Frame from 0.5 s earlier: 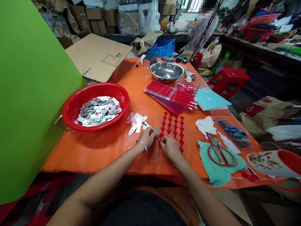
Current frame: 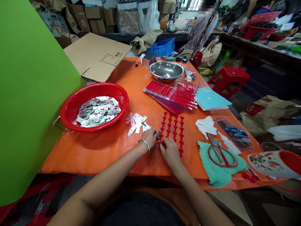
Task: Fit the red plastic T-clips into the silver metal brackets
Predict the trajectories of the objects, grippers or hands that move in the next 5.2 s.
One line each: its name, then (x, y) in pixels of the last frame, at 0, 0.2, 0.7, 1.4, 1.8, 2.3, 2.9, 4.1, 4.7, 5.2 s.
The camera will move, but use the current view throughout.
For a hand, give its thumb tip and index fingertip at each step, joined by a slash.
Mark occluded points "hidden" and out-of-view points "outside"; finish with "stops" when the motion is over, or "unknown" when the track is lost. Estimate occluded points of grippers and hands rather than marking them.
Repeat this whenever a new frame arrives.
silver metal bracket: (159, 134) (158, 135) (152, 139) (151, 140) (151, 140) (151, 140) (152, 142) hidden hidden hidden
red plastic T-clip: (160, 143) (159, 145) (158, 141) (153, 142) (153, 142) (151, 139) (151, 140) hidden hidden hidden
left hand: (158, 134)/(159, 135) (158, 135)/(159, 136) (156, 142)/(155, 138) (156, 145)/(155, 140) (156, 145)/(155, 141) (154, 142)/(153, 141) (154, 143)/(155, 142) (100, 126)/(102, 120) (127, 137)/(128, 127) (128, 152)/(132, 146)
right hand: (162, 143)/(160, 145) (162, 149)/(162, 151) (156, 141)/(161, 142) (153, 141)/(157, 141) (153, 142)/(157, 141) (155, 141)/(155, 141) (154, 138)/(158, 140) unknown

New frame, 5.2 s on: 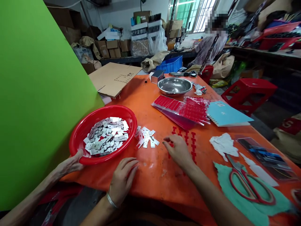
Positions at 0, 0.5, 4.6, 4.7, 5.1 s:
silver metal bracket: hidden hidden (106, 170) (108, 165) (136, 161)
silver metal bracket: hidden (153, 139) (141, 162) stops
left hand: (134, 168)/(139, 162) (133, 190)/(139, 184) unknown
right hand: (166, 140)/(164, 139) (158, 141)/(158, 140) (115, 168)/(111, 165) (116, 167)/(112, 167) (137, 165)/(139, 165)

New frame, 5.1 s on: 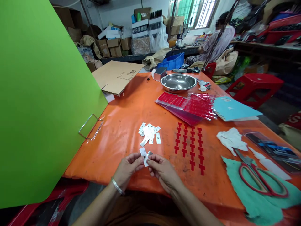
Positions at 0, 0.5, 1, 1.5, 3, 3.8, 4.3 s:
silver metal bracket: (145, 156) (150, 168) (142, 161) (137, 161) (180, 158) (178, 160) (175, 160)
red plastic T-clip: (192, 165) (192, 165) (192, 165) (192, 165) (193, 165) (185, 162) (180, 161)
left hand: (143, 158)/(144, 156) (150, 169)/(153, 167) (140, 164)/(143, 164) (136, 163)/(137, 163) (184, 157)/(183, 157) (185, 166)/(182, 160) (183, 167)/(181, 160)
right hand: (146, 160)/(148, 161) (154, 161)/(151, 157) (147, 163)/(142, 158) (142, 165)/(137, 160) (197, 163)/(193, 165) (182, 160)/(188, 161) (179, 160)/(183, 160)

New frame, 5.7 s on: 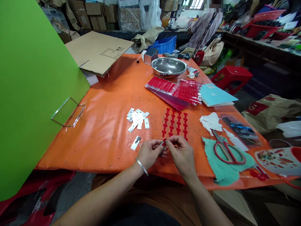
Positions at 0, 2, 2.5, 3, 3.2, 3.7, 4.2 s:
red plastic basin of metal plates: hidden hidden outside outside (83, 214) (100, 104) (103, 100)
silver metal bracket: (163, 144) outside hidden hidden hidden hidden hidden
red plastic T-clip: (165, 141) outside hidden hidden hidden hidden hidden
right hand: (167, 140)/(169, 142) outside outside (109, 166)/(95, 173) (131, 143)/(123, 143) (135, 98)/(130, 94) (142, 102)/(139, 102)

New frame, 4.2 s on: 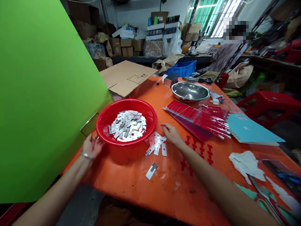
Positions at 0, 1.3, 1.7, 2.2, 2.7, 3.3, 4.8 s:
silver metal bracket: hidden (167, 175) (165, 176) (166, 184) (163, 186) (175, 170) (183, 168)
left hand: (94, 135)/(99, 133) (161, 170)/(164, 171) (169, 177)/(167, 178) (164, 187)/(167, 178) (162, 185)/(161, 186) (175, 170)/(175, 173) (188, 175)/(186, 169)
right hand: (161, 127)/(158, 126) (169, 171)/(169, 180) (170, 182)/(166, 186) (171, 182)/(169, 191) (169, 187)/(165, 186) (198, 169)/(195, 169) (188, 170)/(193, 170)

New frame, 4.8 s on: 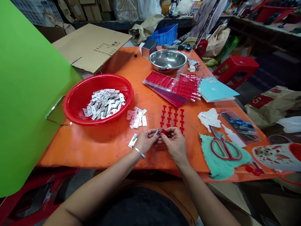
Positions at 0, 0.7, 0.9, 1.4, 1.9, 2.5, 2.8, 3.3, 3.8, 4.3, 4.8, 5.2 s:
silver metal bracket: (159, 132) (158, 133) (158, 133) (158, 132) (159, 134) (160, 135) (157, 148) hidden hidden hidden hidden hidden
red plastic T-clip: (163, 132) (161, 133) (161, 132) (160, 131) (161, 133) (161, 132) (160, 142) hidden hidden hidden hidden hidden
red plastic T-clip: (160, 129) (160, 129) (160, 129) (160, 129) (160, 129) (160, 129) (160, 129) (160, 129) (160, 129) (160, 125) (164, 128) (144, 139)
left hand: (162, 136)/(161, 132) (163, 137)/(161, 133) (162, 137)/(161, 133) (161, 134)/(161, 133) (163, 134)/(161, 133) (164, 135)/(164, 135) (165, 145)/(163, 145) (99, 100)/(100, 99) (143, 140)/(144, 141) (160, 142)/(160, 125) (156, 136)/(152, 126) (136, 142)/(134, 141)
right hand: (161, 132)/(166, 131) (160, 134)/(164, 132) (160, 134)/(164, 133) (161, 133)/(162, 133) (164, 130)/(165, 132) (164, 131)/(172, 126) (162, 140)/(161, 144) (158, 133)/(156, 135) (163, 129)/(161, 131) (163, 129)/(160, 132) (166, 132)/(170, 133) (152, 140)/(157, 140)

